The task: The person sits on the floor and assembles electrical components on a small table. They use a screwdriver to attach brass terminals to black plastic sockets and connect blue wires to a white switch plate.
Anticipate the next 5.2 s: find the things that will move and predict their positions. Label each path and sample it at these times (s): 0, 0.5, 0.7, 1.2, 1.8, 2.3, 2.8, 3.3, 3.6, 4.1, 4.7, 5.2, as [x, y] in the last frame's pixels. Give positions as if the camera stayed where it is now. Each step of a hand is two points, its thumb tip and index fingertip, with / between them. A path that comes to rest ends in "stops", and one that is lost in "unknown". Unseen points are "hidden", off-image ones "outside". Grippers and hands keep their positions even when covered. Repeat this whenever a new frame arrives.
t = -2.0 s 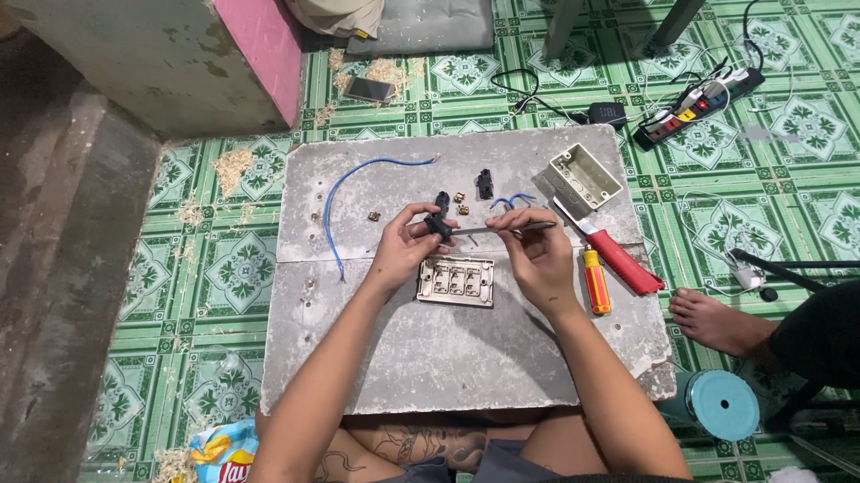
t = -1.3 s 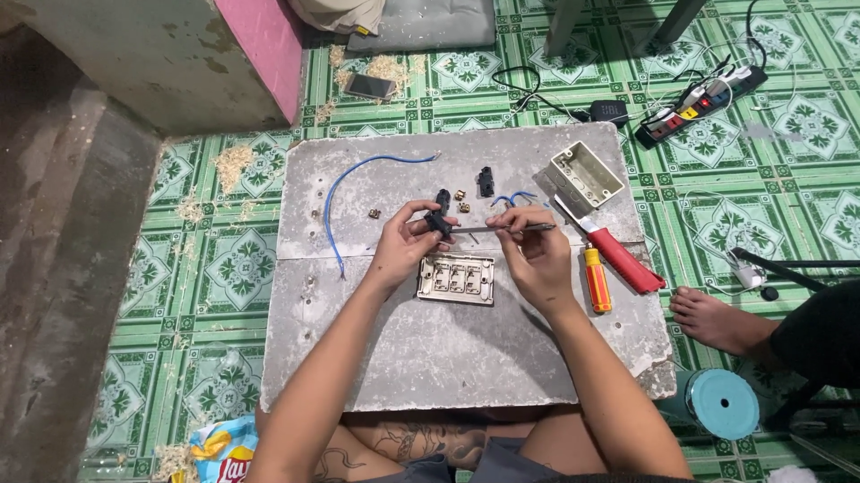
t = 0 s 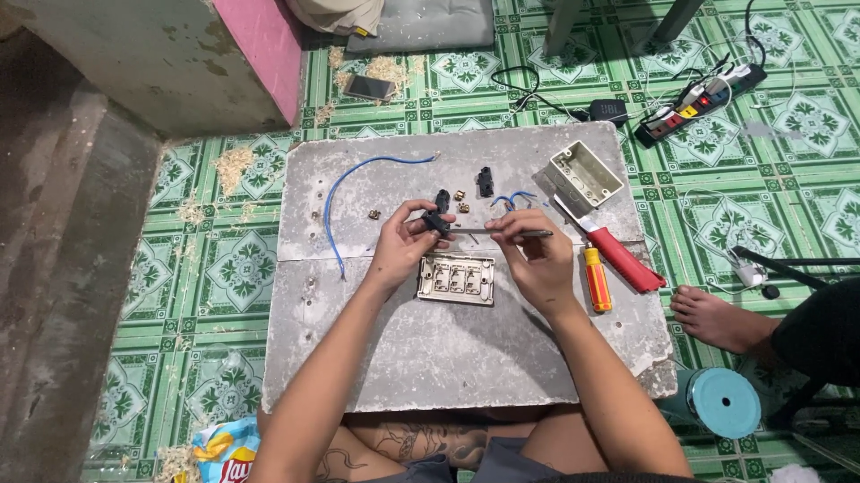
left hand: [437, 235]/[433, 205] [437, 234]/[433, 205] [437, 234]/[432, 205] [437, 234]/[433, 205] [437, 233]/[433, 204] [438, 234]/[433, 205] [438, 234]/[433, 205] [437, 233]/[433, 204] [436, 234]/[434, 207] [435, 245]/[454, 225] [431, 236]/[448, 212] [423, 235]/[436, 211]

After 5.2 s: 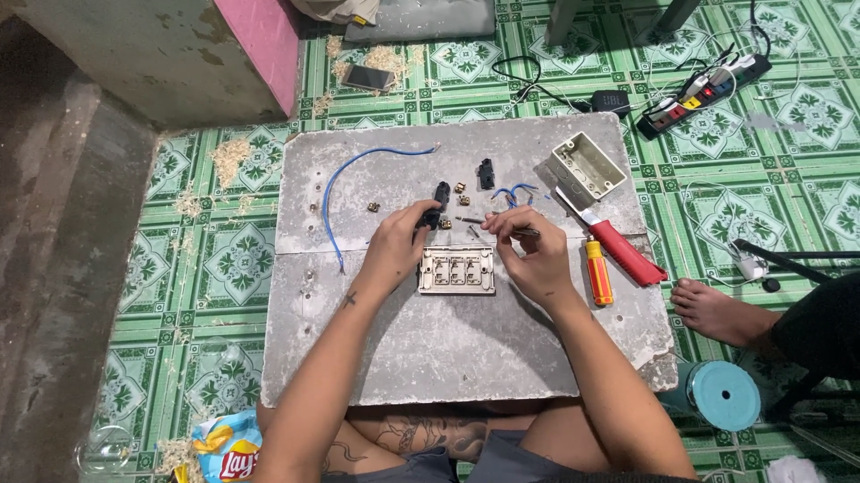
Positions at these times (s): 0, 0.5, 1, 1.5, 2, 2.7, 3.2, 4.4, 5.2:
metal screwdriver shaft: [501, 225] [503, 227] [503, 229] [503, 229] [502, 228] [521, 219] [514, 211] [490, 214] [485, 179]
black plastic socket: [430, 217] [424, 216] [422, 209] [410, 200] [412, 198] [409, 197] [406, 136] stops
left hand: [424, 229]/[437, 205] [429, 227]/[430, 199] [436, 219]/[426, 195] [416, 203]/[411, 185] [410, 209]/[410, 190] [413, 222]/[423, 210] [418, 226]/[428, 217] [439, 229]/[446, 205] [417, 194]/[432, 186]
right hand: [493, 228]/[501, 240] [492, 227]/[497, 237] [490, 227]/[493, 239] [490, 226]/[491, 237] [488, 225]/[487, 237] [508, 208]/[511, 220] [514, 213]/[520, 215] [509, 231]/[513, 223] [458, 228]/[458, 215]

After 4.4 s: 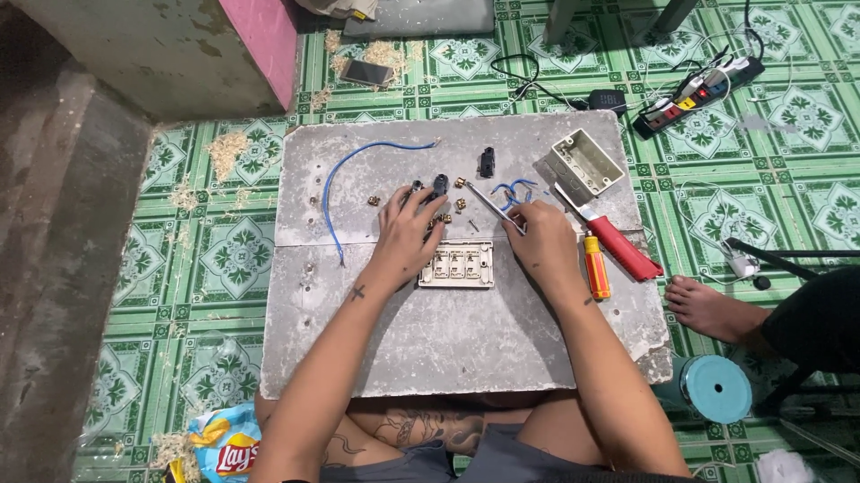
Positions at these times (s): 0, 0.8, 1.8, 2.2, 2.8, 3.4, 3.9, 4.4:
metal screwdriver shaft: [494, 207] [484, 165] stops
black plastic socket: [439, 188] [430, 190] [462, 185] [468, 189] [449, 199] [453, 208] stops
small brass terminal: [445, 219] [453, 215] [498, 170] [501, 174] [488, 185] [479, 190] [473, 199] [468, 210]
left hand: [439, 223]/[447, 200] [420, 187]/[434, 180] [450, 168]/[464, 174] [458, 178]/[468, 176] [457, 211]/[453, 192] [459, 216]/[458, 201] [457, 212]/[455, 191] [455, 211]/[456, 194]
right hand: [508, 226]/[512, 218] [458, 223]/[458, 210] [510, 181]/[504, 161] [506, 186]/[504, 164] [486, 197]/[487, 179] [488, 196]/[480, 186] [480, 202]/[471, 193] [477, 211]/[471, 207]

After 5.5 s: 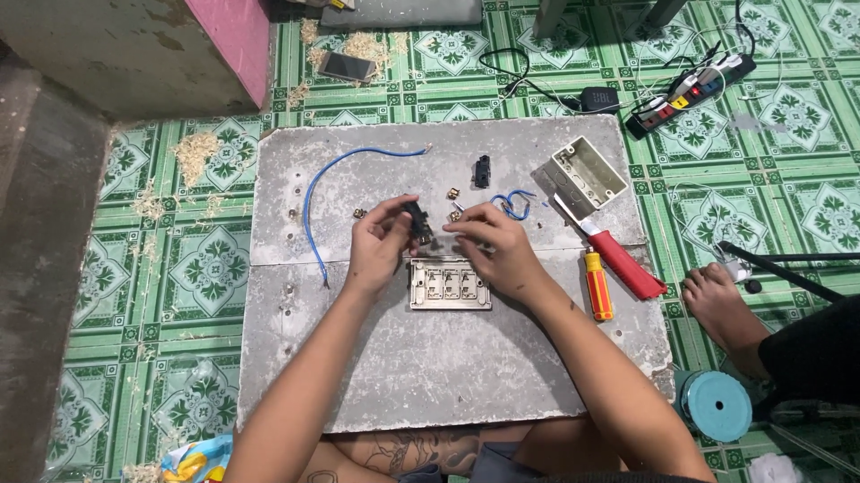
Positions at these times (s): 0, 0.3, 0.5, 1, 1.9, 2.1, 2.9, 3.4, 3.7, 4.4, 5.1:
black plastic socket: [418, 223] [417, 222] [416, 222] [429, 227] [446, 242] [446, 241] [443, 244] [444, 247] [444, 245] [411, 218] [425, 231]
left hand: [409, 213]/[416, 197] [406, 211]/[413, 198] [407, 212]/[414, 199] [426, 224]/[427, 205] [453, 252]/[446, 223] [450, 252]/[444, 224] [450, 252]/[445, 226] [447, 252]/[444, 227] [447, 250]/[443, 225] [405, 216]/[412, 194] [424, 230]/[426, 213]
right hand: [454, 240]/[444, 229] [437, 244]/[430, 232] [436, 243]/[431, 239] [449, 231]/[453, 221] [452, 236]/[453, 234] [455, 233]/[449, 234] [450, 241]/[452, 241] [451, 242]/[450, 239] [455, 240]/[447, 237] [454, 230]/[452, 225] [460, 229]/[458, 226]

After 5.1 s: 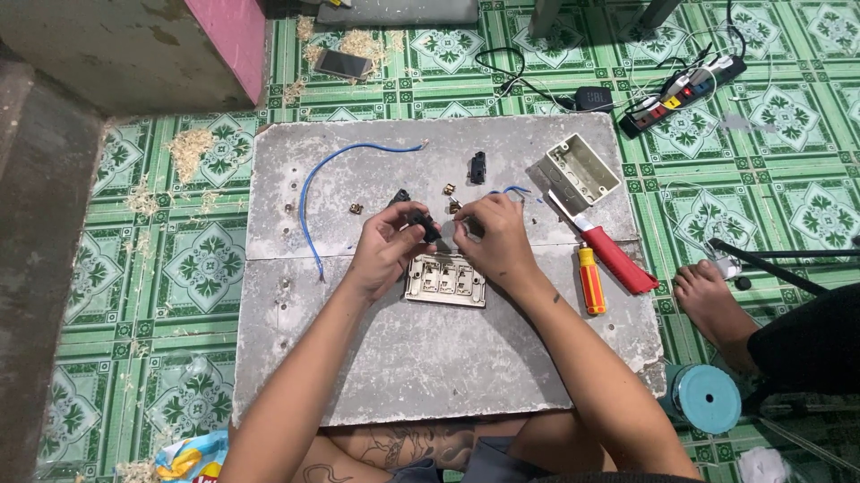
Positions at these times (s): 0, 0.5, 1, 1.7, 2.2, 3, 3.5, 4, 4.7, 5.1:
metal screwdriver shaft: [484, 228] [484, 228] [484, 228] [484, 228] [484, 228] [486, 228] [484, 203] [516, 207] [507, 218] [503, 224]
left hand: [423, 226]/[426, 209] [447, 249]/[434, 230] [446, 254]/[431, 234] [445, 253]/[435, 233] [445, 249]/[436, 230] [436, 237]/[427, 222] [435, 234]/[426, 219] [431, 233]/[424, 218] [434, 236]/[431, 222] [434, 237]/[434, 224]
right hand: [459, 225]/[458, 222] [466, 226]/[462, 228] [454, 237]/[454, 244] [451, 238]/[445, 242] [452, 233]/[449, 238] [486, 230]/[495, 227] [486, 216]/[480, 209] [499, 207]/[494, 203] [489, 218]/[494, 216] [485, 221]/[493, 223]

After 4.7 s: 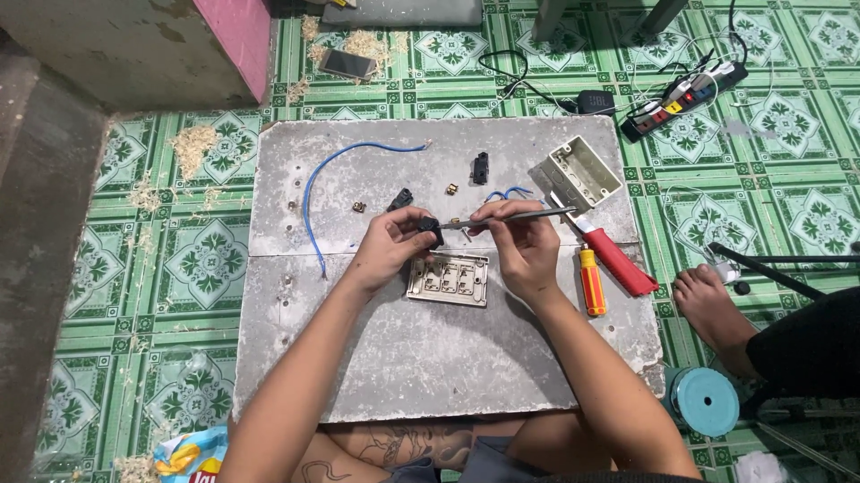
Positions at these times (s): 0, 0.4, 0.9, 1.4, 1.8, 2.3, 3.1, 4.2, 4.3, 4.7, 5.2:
metal screwdriver shaft: [509, 217] [505, 224] [534, 203] [478, 211] [476, 220] [474, 229] [472, 220] [479, 223] stops
black plastic socket: [430, 229] [431, 235] [432, 233] [420, 229] [426, 224] [419, 222] [392, 198] [410, 224] [415, 229] [425, 243] [422, 246]
left hand: [435, 235]/[433, 222] [435, 237]/[435, 223] [437, 240]/[435, 226] [427, 238]/[426, 222] [421, 230]/[423, 225] [422, 231]/[421, 216] [409, 201]/[402, 185] [406, 205]/[420, 197] [412, 210]/[425, 204] [424, 224]/[437, 224] [427, 229]/[441, 233]
right hand: [491, 218]/[496, 216] [487, 221]/[495, 223] [514, 205]/[508, 201] [473, 224]/[460, 220] [467, 229]/[455, 225] [461, 232]/[451, 228] [477, 229]/[470, 214] [441, 230]/[435, 221] [452, 230]/[446, 219] [445, 234]/[443, 228] [440, 242]/[436, 238]

